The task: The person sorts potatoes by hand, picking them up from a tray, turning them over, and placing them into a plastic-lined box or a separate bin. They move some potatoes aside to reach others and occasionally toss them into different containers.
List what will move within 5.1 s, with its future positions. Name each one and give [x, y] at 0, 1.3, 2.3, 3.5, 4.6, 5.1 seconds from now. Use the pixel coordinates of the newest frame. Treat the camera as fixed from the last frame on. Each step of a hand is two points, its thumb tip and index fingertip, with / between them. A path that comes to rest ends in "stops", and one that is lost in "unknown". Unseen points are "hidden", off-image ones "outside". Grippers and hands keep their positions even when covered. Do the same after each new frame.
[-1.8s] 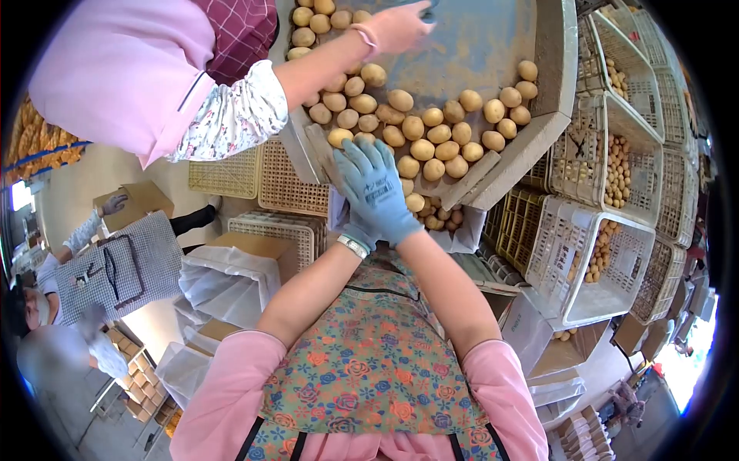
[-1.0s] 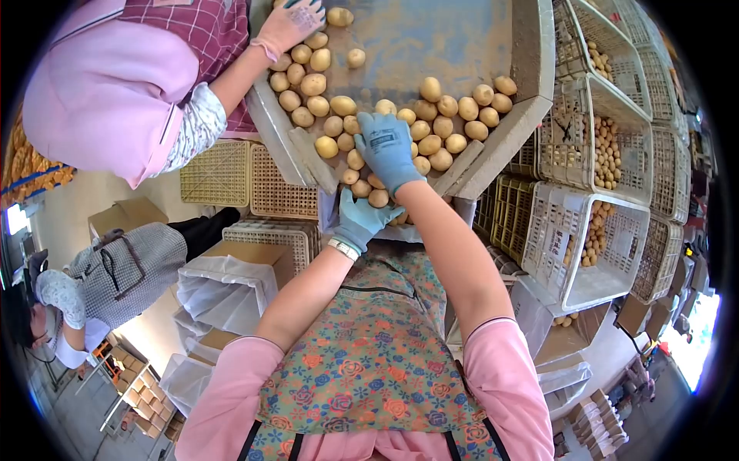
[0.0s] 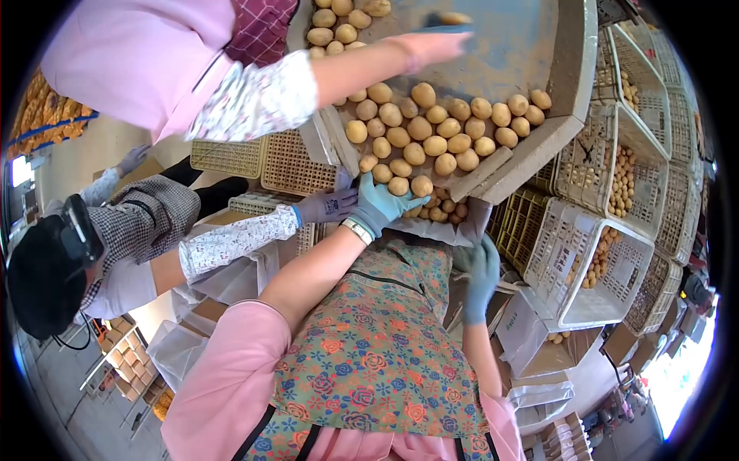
cardboard box with white plastic liner: [240, 277] [240, 265] [293, 185] [382, 205] [407, 214] [407, 214]
left hand: [379, 160]/[405, 150] [279, 270]/[278, 271] [420, 218]/[416, 207] [362, 193]/[357, 176] [368, 159]/[411, 155] [376, 167]/[401, 157]
right hand: [470, 255]/[472, 243] [384, 162]/[365, 140] [383, 162]/[363, 139] [382, 162]/[366, 140] [421, 250]/[427, 230] [389, 188]/[391, 165]

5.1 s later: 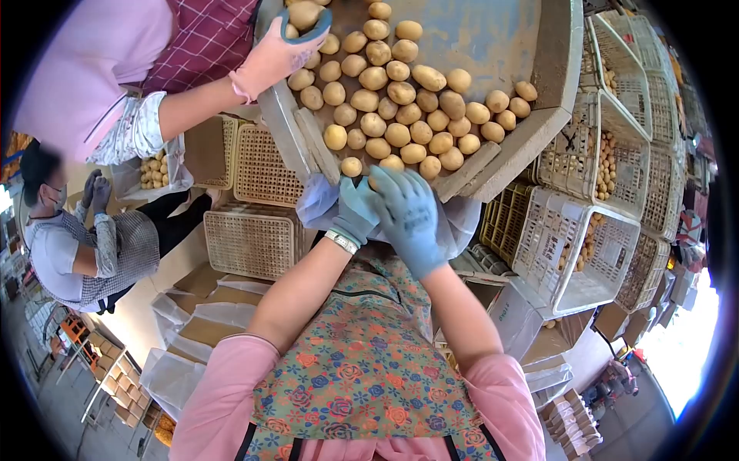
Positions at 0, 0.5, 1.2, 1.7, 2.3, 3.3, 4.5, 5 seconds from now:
left hand: [356, 171]/[382, 159] [343, 162]/[378, 150] [352, 163]/[390, 155] [345, 167]/[378, 157] [345, 171]/[373, 157] [351, 167]/[389, 164] [350, 162]/[383, 157] [354, 160]/[380, 150]
right hand: [375, 196]/[376, 171] [421, 183]/[434, 171] [434, 263]/[442, 241] [418, 153]/[423, 121] [369, 190]/[370, 158] [428, 219]/[396, 197] [385, 238]/[385, 223] [419, 252]/[433, 232]

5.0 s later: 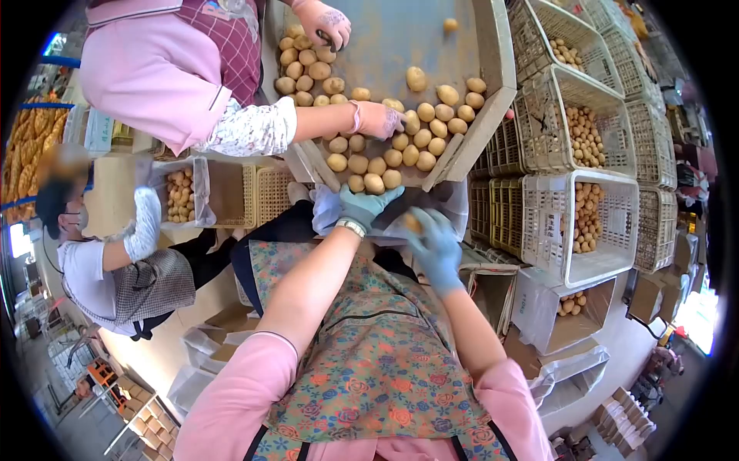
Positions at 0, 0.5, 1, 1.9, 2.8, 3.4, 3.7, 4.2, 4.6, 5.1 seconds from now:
large oval yellow potato: [416, 78] [416, 78] [416, 78] [416, 78] [416, 78] [416, 78] [416, 78] [405, 131] [394, 181] [379, 218]
left hand: [348, 171]/[369, 162] [350, 177]/[373, 167] [353, 179]/[373, 169] [361, 180]/[379, 167] [361, 183]/[377, 164] [355, 177]/[378, 166] [355, 177]/[379, 165] [350, 176]/[379, 162] [346, 173]/[369, 155] [353, 178]/[385, 171]
right hand: [408, 230]/[415, 210] [407, 229]/[401, 221] [379, 175]/[370, 168] [323, 108]/[321, 84] [330, 313]/[324, 307] [315, 349]/[309, 344] [355, 298]/[356, 293] [390, 148]/[398, 141] [379, 189]/[393, 157] [405, 195]/[373, 196]

